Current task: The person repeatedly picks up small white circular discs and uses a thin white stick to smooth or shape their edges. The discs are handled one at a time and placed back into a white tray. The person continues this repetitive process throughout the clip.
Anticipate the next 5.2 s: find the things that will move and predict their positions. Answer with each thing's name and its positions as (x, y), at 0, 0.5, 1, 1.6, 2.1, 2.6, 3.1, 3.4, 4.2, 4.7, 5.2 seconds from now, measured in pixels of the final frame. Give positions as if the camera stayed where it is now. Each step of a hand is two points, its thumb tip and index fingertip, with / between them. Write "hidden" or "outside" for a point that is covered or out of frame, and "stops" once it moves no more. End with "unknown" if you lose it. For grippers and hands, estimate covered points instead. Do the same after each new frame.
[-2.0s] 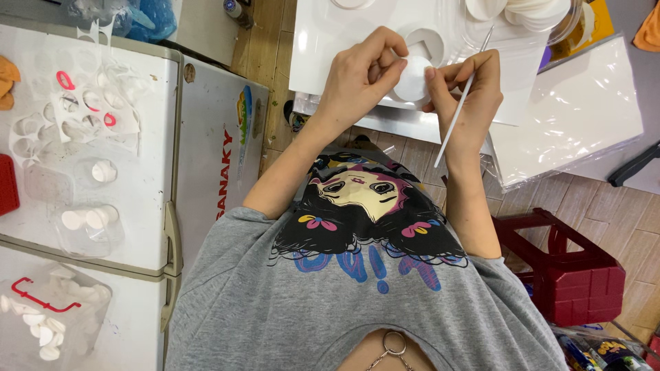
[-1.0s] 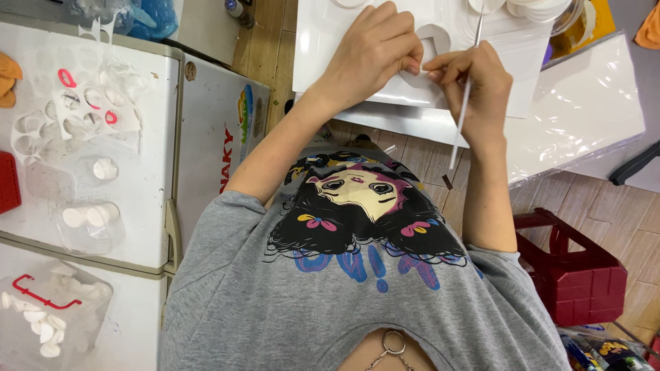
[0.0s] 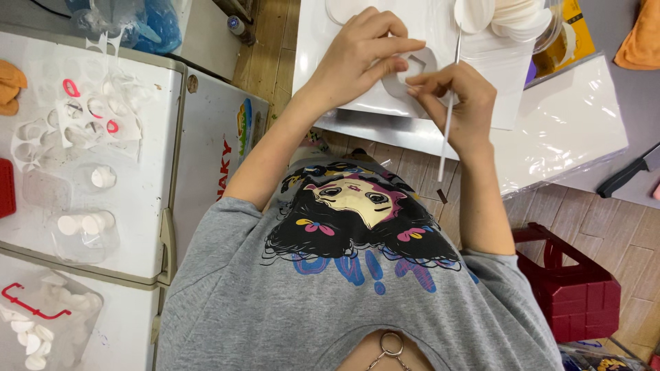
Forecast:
thin white stick: (450, 103) hidden hidden (465, 121) (480, 111) (484, 112) (486, 107) (500, 104) (455, 84) (441, 63) (439, 65)
white circular disc: hidden hidden hidden hidden hidden hidden hidden (347, 4) (406, 68) (395, 64) (396, 65)
white cup-shaped form with square hole: (412, 69) (406, 58) (404, 52) (404, 46) (405, 45) (388, 30) stops
left hand: (409, 71)/(416, 48) (409, 83)/(418, 22) (413, 82)/(413, 26) (415, 88)/(409, 29) (412, 84)/(409, 36) (394, 61)/(392, 15) unknown

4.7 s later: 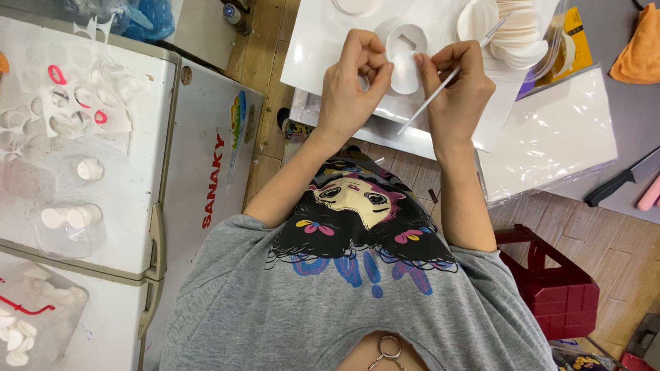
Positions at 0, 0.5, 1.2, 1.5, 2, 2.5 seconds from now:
left hand: (390, 65)/(378, 50) (391, 66)/(379, 51) (390, 64)/(380, 50) (390, 65)/(381, 52) (407, 64)/(402, 58) (409, 67)/(395, 62)
right hand: (421, 52)/(441, 60) (419, 55)/(440, 65) (417, 53)/(438, 64) (417, 53)/(438, 63) (416, 60)/(427, 55) (428, 70)/(433, 76)

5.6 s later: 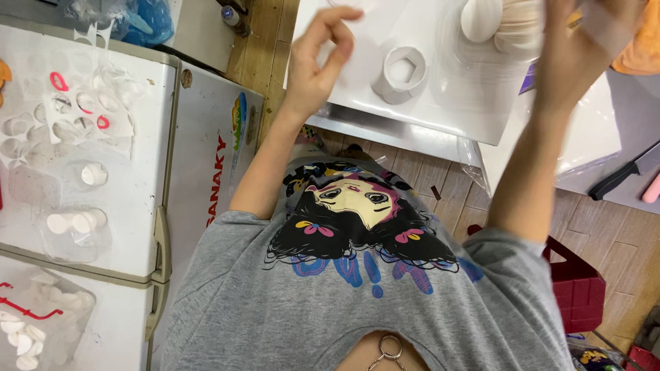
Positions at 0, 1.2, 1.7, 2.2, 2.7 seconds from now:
thin white stick: hidden (482, 145) (477, 108) (466, 100) (464, 92)
white circular disc: hidden (401, 102) (423, 78) (407, 79) (407, 79)
left hand: (356, 42)/(358, 20) (390, 90)/(399, 72) (384, 75)/(385, 67) (385, 56)/(380, 44) (393, 65)/(381, 40)

